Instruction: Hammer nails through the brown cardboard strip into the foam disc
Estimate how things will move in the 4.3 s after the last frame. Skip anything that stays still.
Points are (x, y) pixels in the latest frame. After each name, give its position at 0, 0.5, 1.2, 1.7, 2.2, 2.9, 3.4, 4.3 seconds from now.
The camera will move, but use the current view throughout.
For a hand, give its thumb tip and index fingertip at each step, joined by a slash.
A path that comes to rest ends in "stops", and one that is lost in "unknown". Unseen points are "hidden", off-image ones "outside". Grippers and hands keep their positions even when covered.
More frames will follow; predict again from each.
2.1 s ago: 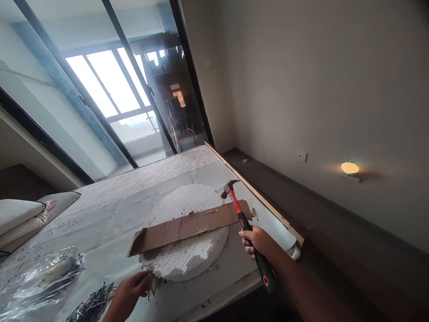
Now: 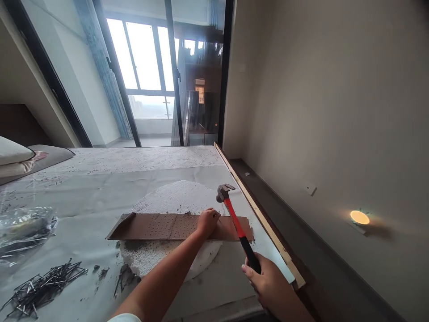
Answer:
red and black claw hammer: hidden (239, 241) (237, 245) (236, 246) (238, 252) (241, 260) (254, 249) (253, 244)
thin metal nail: hidden hidden hidden hidden hidden (113, 291) (124, 275) (206, 213)
left hand: (219, 214)/(220, 219) (218, 215)/(219, 220) (218, 217)/(219, 223) (206, 209)/(209, 206) (185, 239)/(190, 234) (112, 300)/(116, 294) (121, 280)/(127, 275) (209, 208)/(208, 212)

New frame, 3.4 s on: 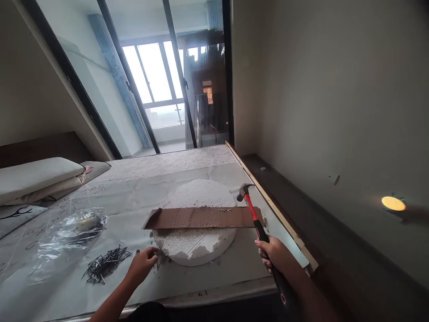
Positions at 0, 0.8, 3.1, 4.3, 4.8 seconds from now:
red and black claw hammer: (259, 230) (259, 227) (238, 231) (244, 241) (242, 233)
thin metal nail: (158, 251) (218, 204) (222, 212) hidden hidden
left hand: (156, 255)/(160, 252) (220, 199)/(220, 203) (220, 212)/(223, 214) (151, 273)/(153, 278) unknown
right hand: (253, 241)/(258, 243) (255, 239)/(258, 241) (241, 252)/(242, 256) (238, 249)/(246, 254) (238, 245)/(242, 249)

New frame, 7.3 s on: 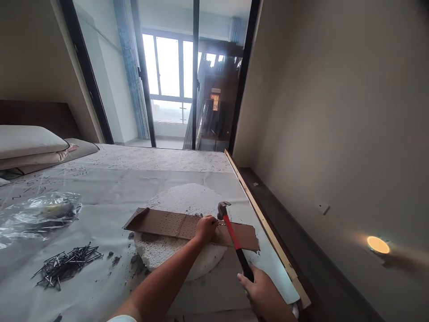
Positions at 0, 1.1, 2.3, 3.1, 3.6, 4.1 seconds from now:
red and black claw hammer: hidden (240, 248) hidden (144, 291) stops
left hand: (218, 223)/(219, 226) (209, 219)/(212, 216) unknown

